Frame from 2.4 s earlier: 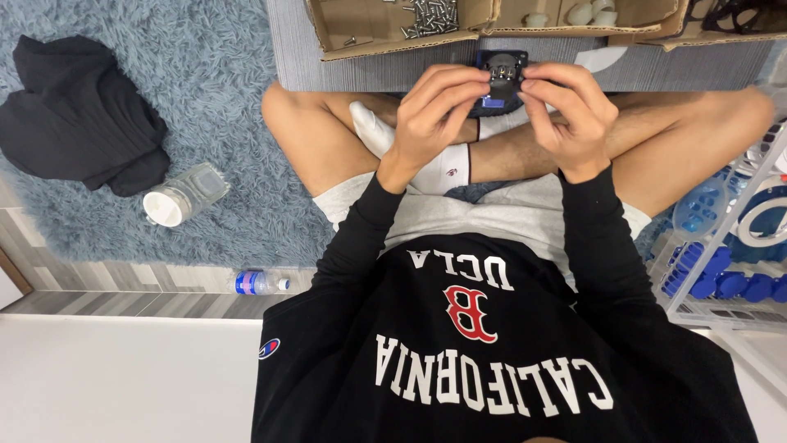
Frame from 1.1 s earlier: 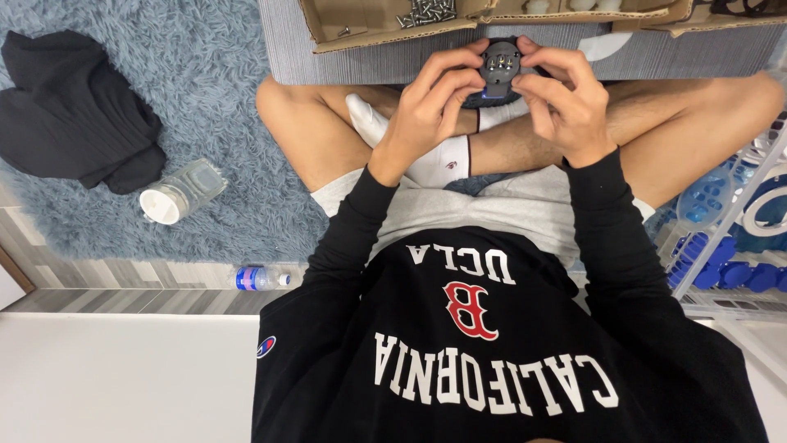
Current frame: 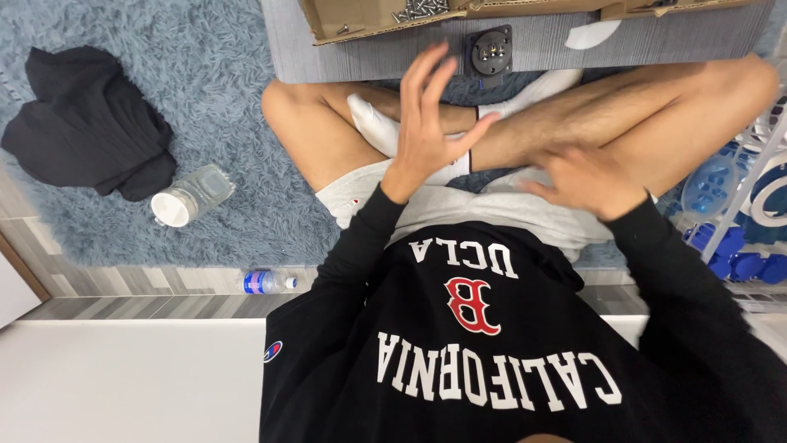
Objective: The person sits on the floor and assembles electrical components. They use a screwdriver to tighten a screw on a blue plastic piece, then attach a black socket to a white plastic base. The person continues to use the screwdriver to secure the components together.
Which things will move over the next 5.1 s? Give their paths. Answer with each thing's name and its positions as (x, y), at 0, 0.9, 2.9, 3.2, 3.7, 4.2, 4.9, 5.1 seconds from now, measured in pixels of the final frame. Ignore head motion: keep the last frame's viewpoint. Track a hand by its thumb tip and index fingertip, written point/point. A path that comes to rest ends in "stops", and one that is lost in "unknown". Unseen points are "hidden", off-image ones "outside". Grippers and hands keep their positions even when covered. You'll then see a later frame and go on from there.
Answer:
black socket with blue lid: (491, 52) (491, 52) (491, 52) (491, 52) (496, 111) (483, 139) (505, 146) (503, 143)
white plastic base: hidden hidden hidden outside (606, 137) (588, 126) (537, 119) (537, 119)
left hand: (499, 114)/(454, 62) (490, 146)/(490, 119) (505, 97)/(487, 49) (526, 105)/(489, 39) (515, 141)/(483, 77) (499, 173)/(464, 120) (526, 173)/(500, 118) (519, 164)/(498, 115)
right hand: (521, 178)/(534, 153) (508, 192)/(519, 165) outside outside (640, 133)/(580, 109) (578, 165)/(614, 90) (512, 154)/(543, 114) (510, 161)/(542, 114)

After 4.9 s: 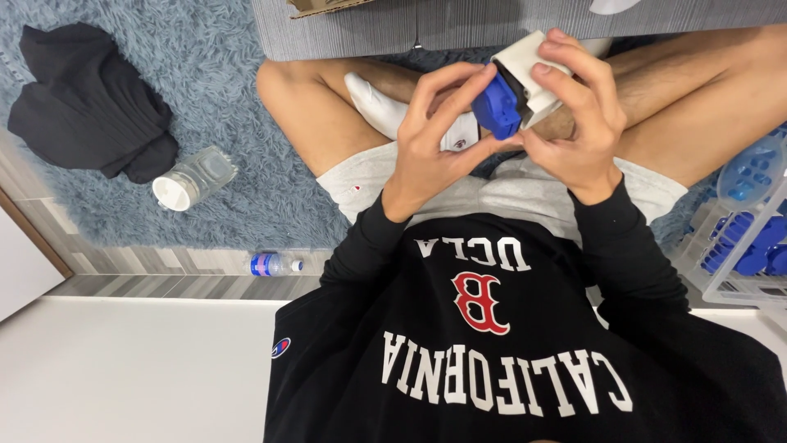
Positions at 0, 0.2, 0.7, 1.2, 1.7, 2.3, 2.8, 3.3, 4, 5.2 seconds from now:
black socket with blue lid: (497, 106) (496, 102) (491, 109) (451, 139) (415, 97) (425, 105) (424, 110) (436, 115) (438, 116) (452, 124)
white plastic base: (532, 74) (533, 74) (517, 82) (468, 103) (430, 67) (437, 79) (437, 82) (450, 88) (452, 89) (457, 93)
left hand: (520, 136)/(488, 72) (513, 127)/(486, 69) (499, 134)/(487, 79) (441, 165)/(460, 27) (427, 94)/(424, 49) (440, 95)/(433, 63) (450, 114)/(434, 66) (468, 132)/(450, 66) (470, 133)/(453, 70) (490, 140)/(459, 68)
right hand: (506, 115)/(539, 68) (503, 123)/(538, 68) (501, 114)/(522, 80) (456, 154)/(472, 103) outside outside outside (493, 108)/(487, 90) (483, 118)/(481, 96) (486, 108)/(490, 97)

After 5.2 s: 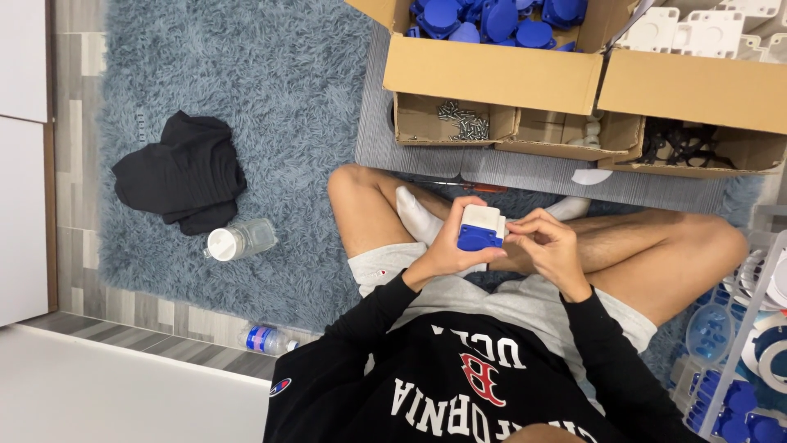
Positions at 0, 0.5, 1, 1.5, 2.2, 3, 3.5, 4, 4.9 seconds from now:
black socket with blue lid: (478, 239) (476, 233) (476, 238) (492, 259) (494, 239) (514, 179) (522, 168) (513, 161) (513, 161)
white plastic base: (483, 220) (491, 227) (481, 221) (499, 239) (496, 216) (494, 180) (503, 170) (495, 165) (495, 165)
orange-handled screwdriver: (477, 187) (477, 187) (477, 187) (477, 187) (477, 187) (430, 180) (467, 195) (516, 216) (418, 129)
left hand: (505, 257)/(486, 205) (495, 243)/(491, 213) (499, 254)/(485, 209) (507, 270)/(510, 223) (512, 252)/(506, 198) (530, 201)/(516, 152) (534, 195)/(520, 143) (522, 199)/(502, 154) (450, 200)/(443, 196)
right hand: (503, 236)/(507, 228) (502, 248)/(507, 240) (505, 230)/(508, 239) (505, 222)/(521, 240) (520, 198)/(506, 212) (496, 188)/(493, 188) (503, 195)/(507, 191) (529, 219)/(533, 203) (547, 153)/(579, 130)

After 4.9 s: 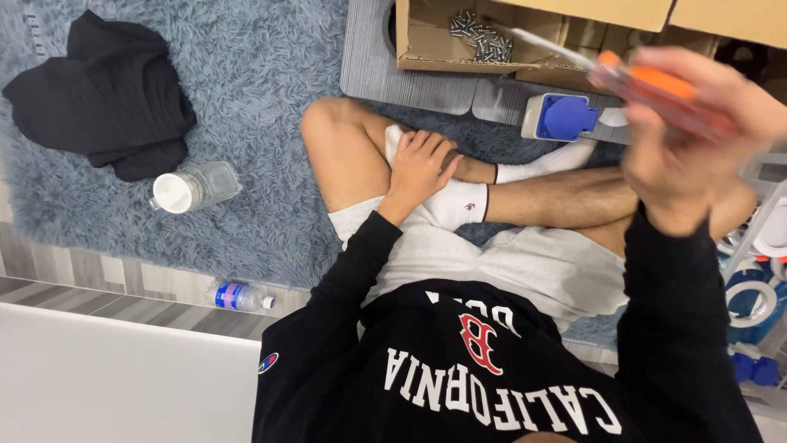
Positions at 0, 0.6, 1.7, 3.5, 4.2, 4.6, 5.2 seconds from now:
black socket with blue lid: (567, 117) (567, 117) (567, 117) (554, 120) (557, 105) stops
white plastic base: (534, 117) (534, 117) (534, 117) (525, 131) (529, 116) stops
orange-handled screwdriver: (627, 76) (596, 44) (773, 160) hidden (715, 27) outside (758, 26)
small metal screw: (499, 27) hidden (524, 93) hidden (582, 90) (609, 96) (597, 91)
left hand: (460, 153)/(451, 148) (463, 155)/(456, 150) (508, 91)/(520, 82) (553, 142)/(551, 107) (555, 129)/(557, 89) stops
right hand: (642, 109)/(698, 79) (600, 68)/(653, 49) (775, 159)/outside unknown

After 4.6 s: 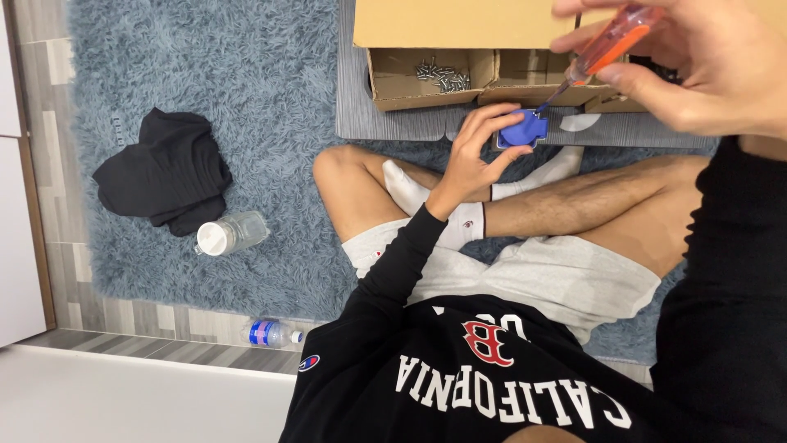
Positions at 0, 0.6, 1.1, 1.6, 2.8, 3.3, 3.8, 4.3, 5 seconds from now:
right hand: (599, 70)/(580, 27) (544, 40)/outside (572, 57)/outside (595, 61)/outside (573, 66)/outside (586, 79)/(578, 1) (545, 56)/outside (593, 76)/outside (598, 68)/outside

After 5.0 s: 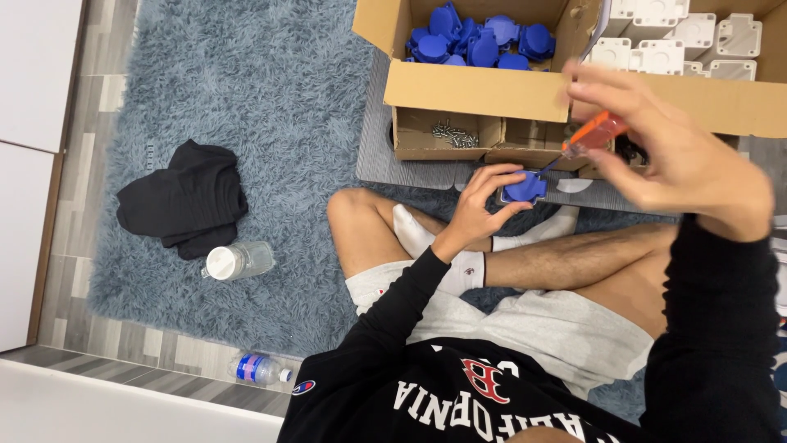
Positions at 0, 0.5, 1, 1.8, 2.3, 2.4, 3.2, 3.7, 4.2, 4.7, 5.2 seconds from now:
orange-handled screwdriver: (582, 138) (591, 135) (586, 148) (584, 144) (590, 147) (588, 145) (585, 143) (588, 139) (585, 144) (590, 144) (581, 154)
right hand: (588, 150)/(572, 91) (553, 130)/(596, 92) (599, 160)/(577, 99) (593, 157)/(573, 100) (546, 153)/(598, 99) (569, 161)/(587, 100) (552, 147)/(592, 95) (566, 146)/(593, 101) (594, 151)/(577, 101) (550, 141)/(598, 103) (596, 166)/(581, 116)

